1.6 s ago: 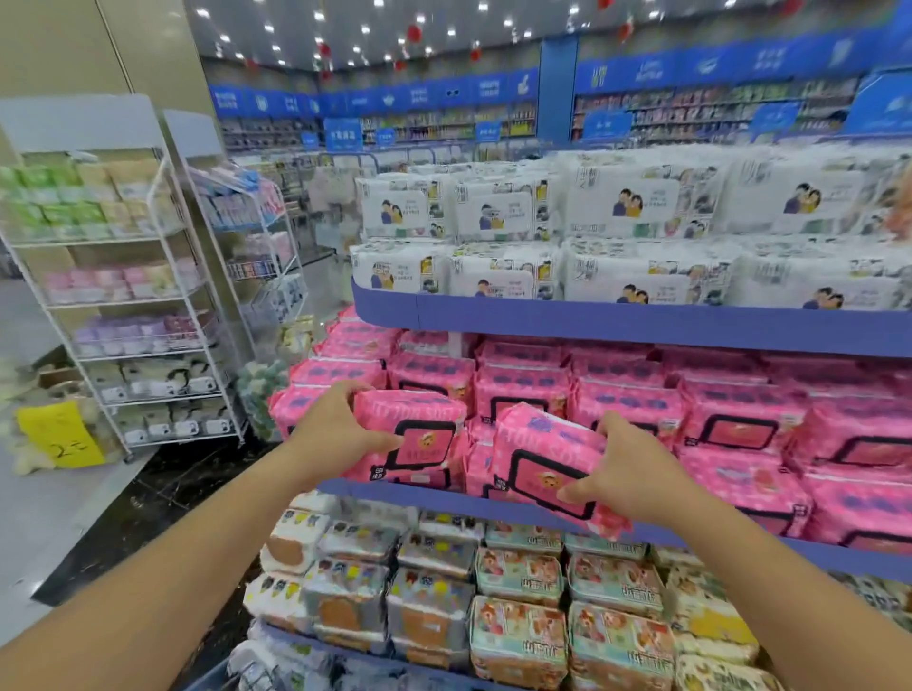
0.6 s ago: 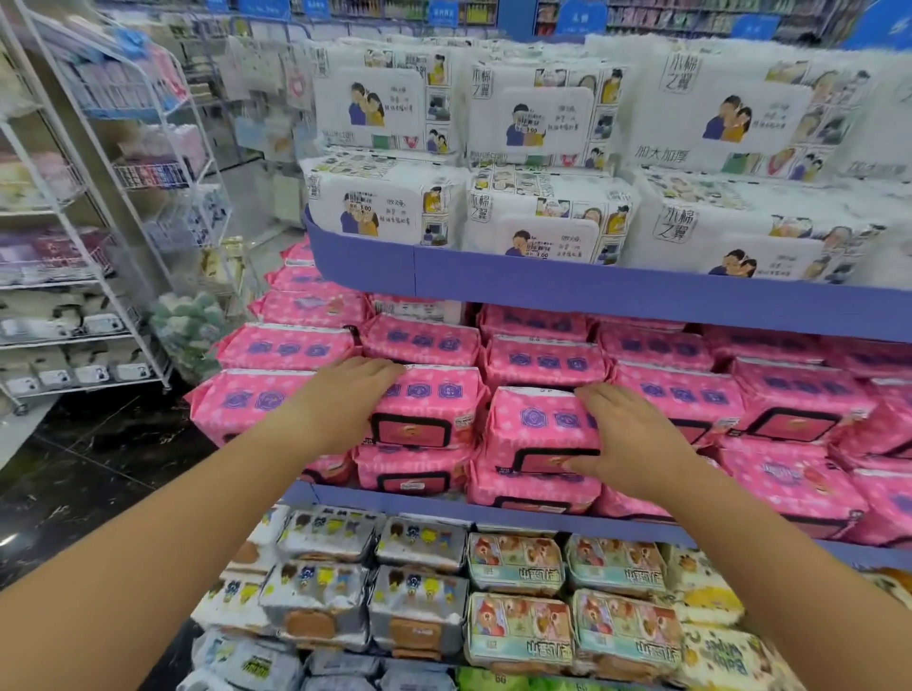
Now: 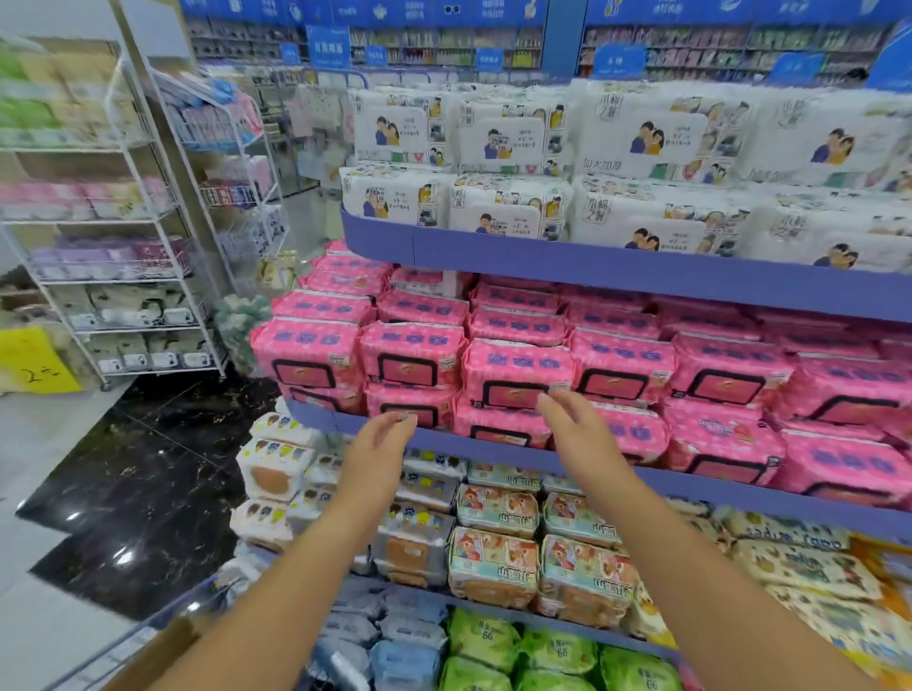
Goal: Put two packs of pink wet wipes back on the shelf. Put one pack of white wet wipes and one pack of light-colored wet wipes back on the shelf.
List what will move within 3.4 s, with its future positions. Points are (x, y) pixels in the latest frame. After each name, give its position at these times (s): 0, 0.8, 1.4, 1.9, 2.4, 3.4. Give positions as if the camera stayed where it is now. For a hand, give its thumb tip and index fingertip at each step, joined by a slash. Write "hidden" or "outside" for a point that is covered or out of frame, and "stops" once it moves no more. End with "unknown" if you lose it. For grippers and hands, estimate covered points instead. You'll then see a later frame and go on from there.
left hand: (410, 415)/(404, 410) outside outside outside outside outside
right hand: (542, 392)/(545, 386) outside outside outside outside outside

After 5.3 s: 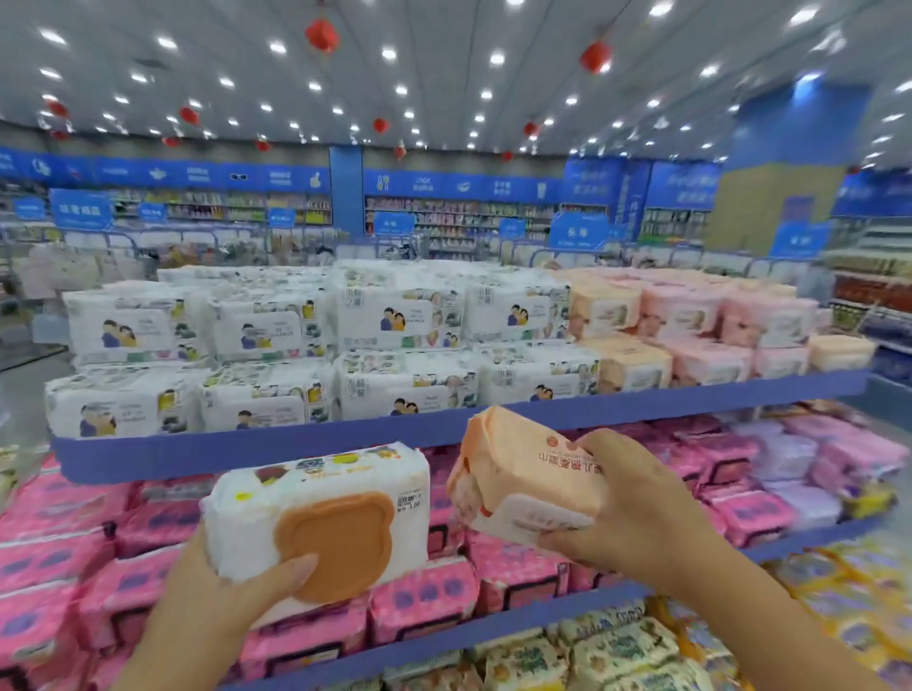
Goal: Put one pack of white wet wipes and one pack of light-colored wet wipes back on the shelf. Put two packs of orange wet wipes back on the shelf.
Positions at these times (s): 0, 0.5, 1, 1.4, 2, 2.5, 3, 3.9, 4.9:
white wipes pack with brown bear lid: (321, 530) (434, 448) (511, 392) (562, 355) (335, 478) outside outside outside outside
peach wet wipes pack: (527, 480) (693, 346) (628, 323) (644, 321) stops
right hand: (546, 536)/(577, 467) (705, 376)/(720, 333) (641, 339)/(626, 303) (648, 310)/(619, 294) (378, 470)/(356, 410) outside outside outside outside

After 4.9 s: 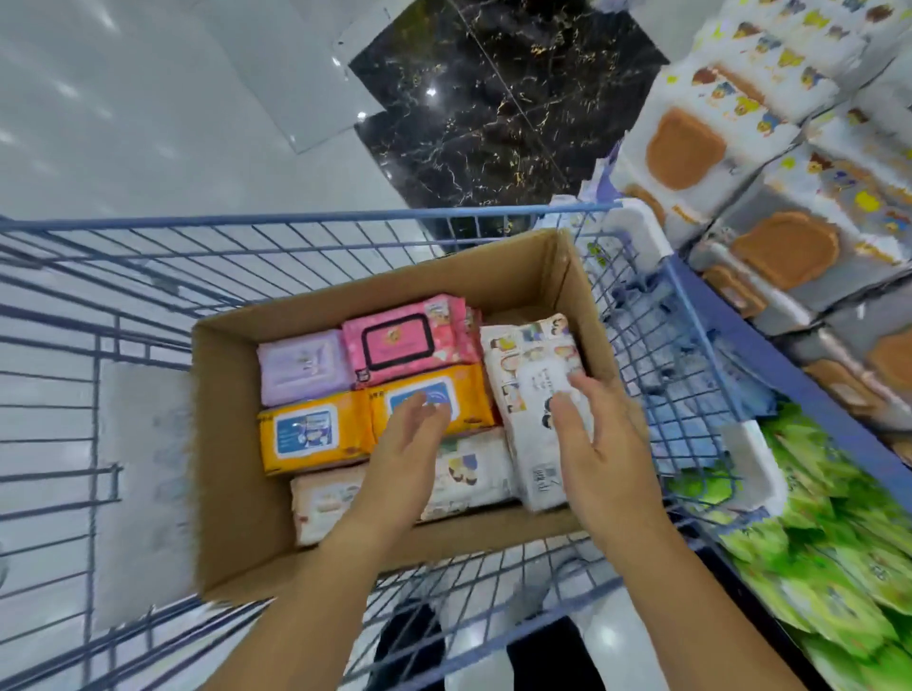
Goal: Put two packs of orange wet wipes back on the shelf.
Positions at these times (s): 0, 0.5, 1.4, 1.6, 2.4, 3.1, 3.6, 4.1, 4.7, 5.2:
orange wet wipes pack: (314, 433) (293, 430) (312, 439) (308, 451) hidden hidden hidden hidden outside outside
orange wet wipes pack: (432, 400) (414, 405) (438, 433) (441, 443) hidden hidden hidden hidden outside outside
left hand: (442, 398)/(430, 381) (306, 461)/(309, 466) (309, 448)/(314, 452) (305, 460)/(309, 464) unknown
right hand: (559, 392)/(561, 369) (424, 403)/(442, 399) (419, 426)/(436, 415) (415, 437)/(435, 421) unknown

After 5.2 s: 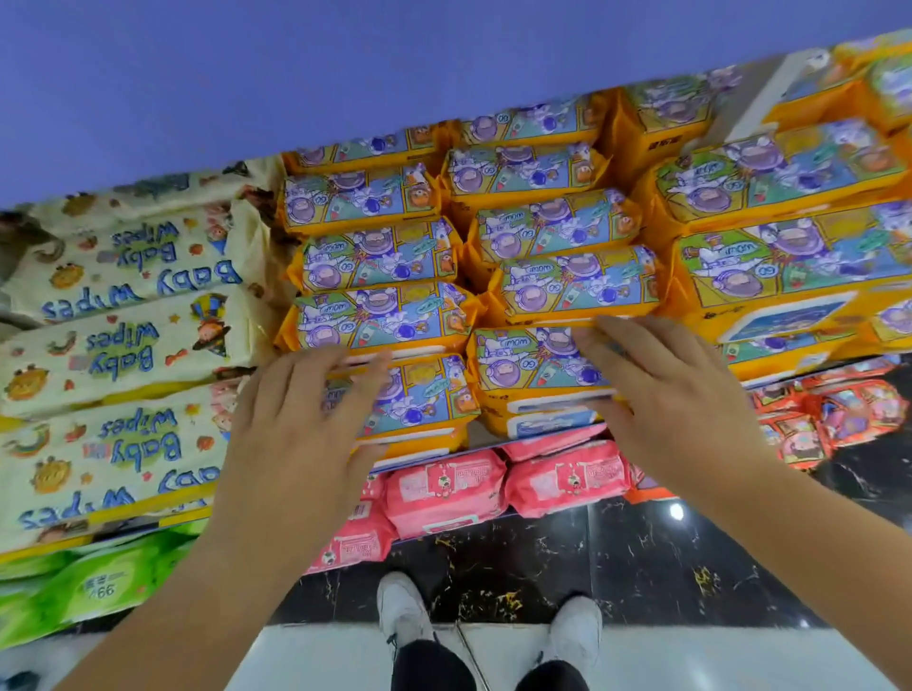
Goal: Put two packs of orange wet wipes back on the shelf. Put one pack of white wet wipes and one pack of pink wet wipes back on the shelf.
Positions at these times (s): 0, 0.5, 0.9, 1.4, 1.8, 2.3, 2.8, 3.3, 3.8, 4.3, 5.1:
left hand: (367, 439)/(360, 364) (405, 448)/(387, 381) (376, 473)/(358, 410) unknown
right hand: (596, 386)/(595, 329) (589, 390)/(585, 336) (605, 406)/(612, 364) outside unknown

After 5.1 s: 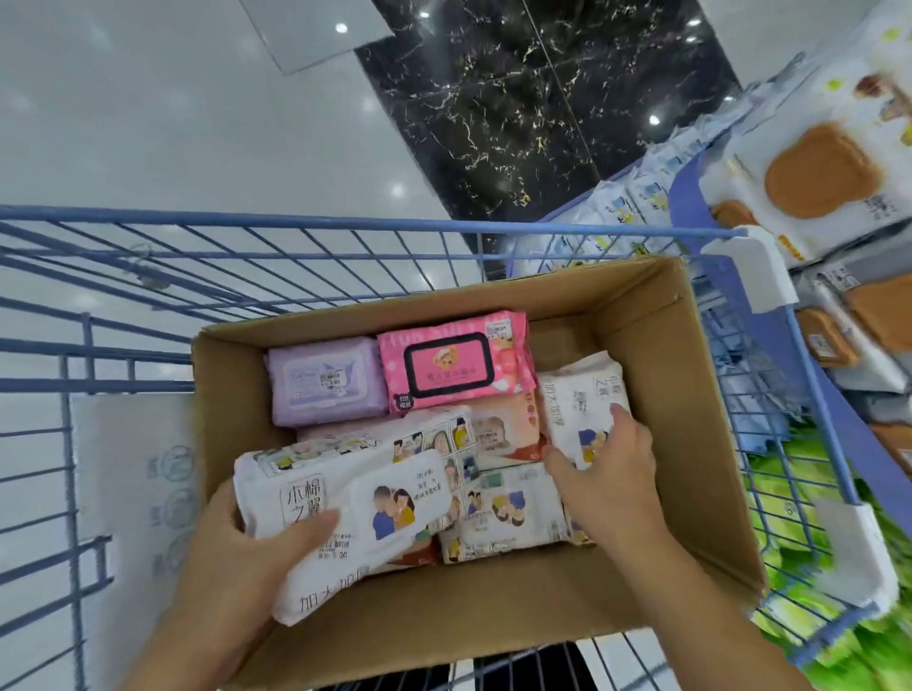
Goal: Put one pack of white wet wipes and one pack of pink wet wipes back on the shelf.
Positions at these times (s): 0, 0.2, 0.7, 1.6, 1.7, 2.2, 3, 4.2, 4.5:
large white wipes pack with family cartoon: (359, 506) (332, 518) (289, 529) hidden hidden hidden hidden hidden hidden
left hand: (334, 527)/(302, 476) (313, 547)/(274, 496) (265, 578)/(218, 504) unknown
right hand: (532, 434)/(593, 398) (469, 347)/(491, 359) (449, 377)/(483, 377) unknown

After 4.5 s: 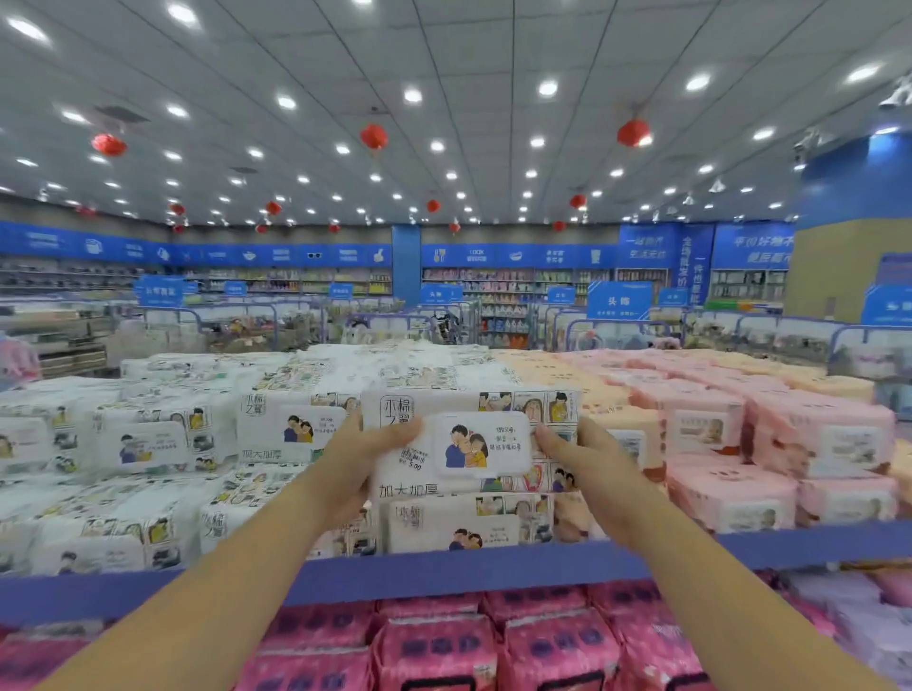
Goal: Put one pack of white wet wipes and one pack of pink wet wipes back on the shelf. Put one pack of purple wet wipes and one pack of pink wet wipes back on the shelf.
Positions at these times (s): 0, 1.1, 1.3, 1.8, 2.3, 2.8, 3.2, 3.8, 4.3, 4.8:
large white wipes pack with family cartoon: (473, 443) (426, 465) (426, 465) (426, 465) hidden hidden hidden hidden hidden hidden
left hand: (428, 429)/(417, 413) (407, 479)/(385, 451) (377, 563)/(361, 522) outside unknown
right hand: (536, 427)/(536, 428) (522, 492)/(535, 474) (489, 548)/(493, 522) outside unknown

